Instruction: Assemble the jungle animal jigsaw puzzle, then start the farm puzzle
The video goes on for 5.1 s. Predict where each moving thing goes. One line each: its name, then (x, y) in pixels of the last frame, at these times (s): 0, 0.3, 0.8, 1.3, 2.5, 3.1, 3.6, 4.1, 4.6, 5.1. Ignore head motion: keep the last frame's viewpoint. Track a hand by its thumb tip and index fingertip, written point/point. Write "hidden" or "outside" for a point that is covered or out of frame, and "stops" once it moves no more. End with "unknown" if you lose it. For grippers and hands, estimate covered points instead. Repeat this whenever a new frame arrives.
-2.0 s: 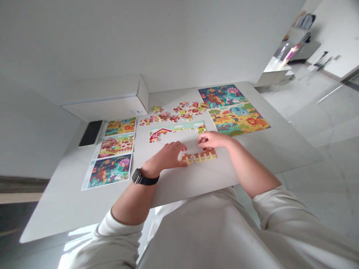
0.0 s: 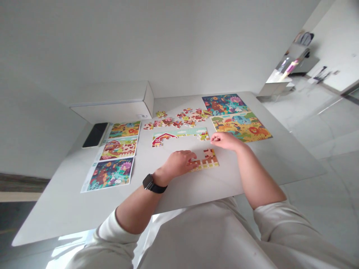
yellow spotted puzzle piece: (149, 126) (149, 126) (149, 126) (149, 126) (147, 127) (145, 120) (199, 133) (205, 135) (206, 144) (206, 144)
left hand: (195, 163)/(195, 161) (196, 164)/(195, 164) (186, 150)/(188, 150) (172, 146)/(171, 140) (143, 127)/(142, 123) (148, 121)/(143, 121) (197, 131)/(192, 134) (203, 147)/(201, 144) (208, 168)/(213, 159) (208, 168)/(212, 159)
right hand: (209, 144)/(211, 144) (212, 149)/(212, 149) (212, 135)/(211, 136) (207, 140)/(204, 140) (212, 132)/(209, 132) (210, 130)/(208, 132) (203, 132)/(201, 133) (207, 133)/(209, 132) (207, 144)/(210, 143) (205, 145)/(210, 144)

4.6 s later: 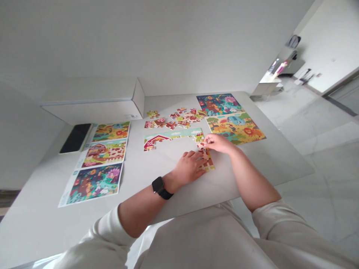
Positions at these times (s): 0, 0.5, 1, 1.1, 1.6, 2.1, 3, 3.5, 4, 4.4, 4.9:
fence puzzle section: (207, 164) (207, 164) (206, 162) (206, 162) (206, 162) (204, 162) (203, 162) (204, 162) (197, 163) (198, 165) (202, 163)
left hand: (204, 172)/(209, 162) (204, 172)/(208, 161) (203, 169)/(206, 159) (203, 169)/(206, 159) (203, 168)/(207, 158) (200, 162)/(200, 153) (201, 164)/(204, 154) (200, 161)/(204, 156) (155, 139)/(157, 136) (151, 146)/(154, 140) (155, 146)/(160, 138)
right hand: (202, 146)/(205, 145) (200, 148)/(206, 146) (203, 144)/(204, 143) (204, 144)/(204, 143) (206, 143)/(200, 142) (205, 144)/(200, 143) (206, 144)/(200, 143) (207, 142)/(202, 140) (206, 139)/(201, 136) (200, 149)/(196, 140) (203, 148)/(199, 139)

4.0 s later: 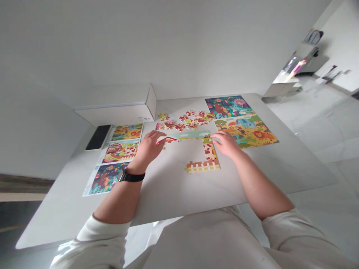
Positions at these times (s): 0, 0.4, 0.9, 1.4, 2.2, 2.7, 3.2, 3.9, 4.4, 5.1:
red and green puzzle piece: (160, 126) (160, 126) (160, 126) (160, 126) (160, 126) (160, 126) (160, 126) (158, 128) (158, 131) (178, 151)
left hand: (165, 140)/(167, 137) (161, 147)/(164, 141) (165, 147)/(169, 140) (163, 144)/(167, 139) (161, 144)/(162, 139) (157, 142)/(158, 140) (152, 130)/(154, 126) (158, 130)/(157, 125) (159, 130)/(155, 130) (182, 149)/(177, 149)
right hand: (214, 141)/(209, 139) (208, 151)/(204, 142) (211, 150)/(207, 141) (210, 145)/(206, 139) (201, 162)/(196, 149) (207, 146)/(201, 141) (207, 145)/(202, 141) (206, 145)/(201, 141) (206, 144)/(201, 141) (199, 149)/(194, 146)

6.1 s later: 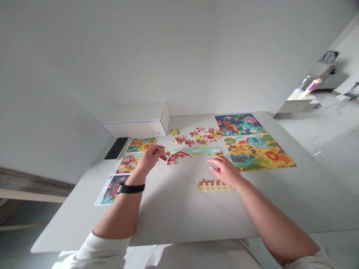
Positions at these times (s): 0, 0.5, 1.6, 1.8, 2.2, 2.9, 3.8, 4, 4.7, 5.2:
red and green puzzle piece: (165, 155) (162, 148) hidden hidden hidden hidden hidden hidden hidden (163, 152)
red and pink puzzle piece: (179, 140) (179, 140) (179, 140) (179, 140) (179, 140) (179, 140) (180, 140) (180, 140) (174, 140) (170, 141)
left hand: (164, 150)/(164, 149) (162, 148)/(165, 147) (174, 150)/(177, 149) (174, 150)/(176, 149) (173, 150)/(176, 149) (180, 146)/(183, 142) (180, 140)/(183, 137) (177, 142)/(180, 139) (173, 143)/(172, 141) (167, 144)/(164, 144)
right hand: (211, 167)/(206, 163) (214, 164)/(209, 161) (218, 135)/(214, 133) (211, 137)/(208, 135) (213, 139)/(212, 135) (222, 127)/(220, 130) (217, 130)/(215, 131) (215, 133)/(212, 133) (215, 136)/(212, 136) (215, 136)/(212, 136)

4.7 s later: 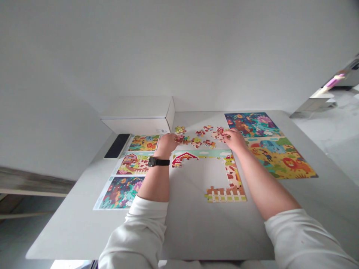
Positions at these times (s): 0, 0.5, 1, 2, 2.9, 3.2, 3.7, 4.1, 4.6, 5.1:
red and pink puzzle piece: (179, 138) (175, 139) (172, 137) hidden hidden hidden hidden hidden hidden hidden
yellow and red puzzle piece: hidden (178, 143) (178, 143) hidden (173, 135) (173, 135) (170, 138) hidden hidden hidden
left hand: (178, 142)/(177, 139) (172, 143)/(168, 142) (171, 137)/(166, 140) unknown
right hand: (225, 136)/(221, 136) (225, 136)/(221, 136) (225, 136)/(221, 136) (225, 136)/(221, 136) (225, 136)/(221, 136) (225, 136)/(221, 136) (224, 137)/(220, 137) (224, 137)/(220, 136) (223, 137)/(217, 136) (222, 142)/(212, 143)

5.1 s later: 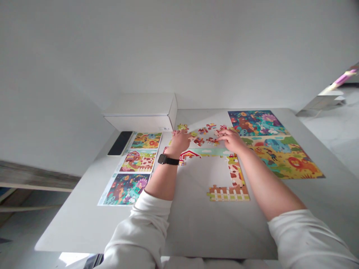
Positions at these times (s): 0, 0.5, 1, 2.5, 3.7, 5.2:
green and red patterned puzzle piece: (199, 140) (199, 140) (198, 141) (189, 136) (187, 166) (177, 169)
left hand: (188, 140)/(191, 138) (188, 139)/(191, 136) (193, 141)/(197, 140) (194, 141)/(190, 141) (187, 165)/(183, 163) (169, 152)/(170, 157)
right hand: (225, 140)/(215, 142) (225, 140)/(215, 139) (225, 140)/(216, 139) (226, 129)/(221, 127) (192, 163)/(195, 166) (187, 172)/(180, 167)

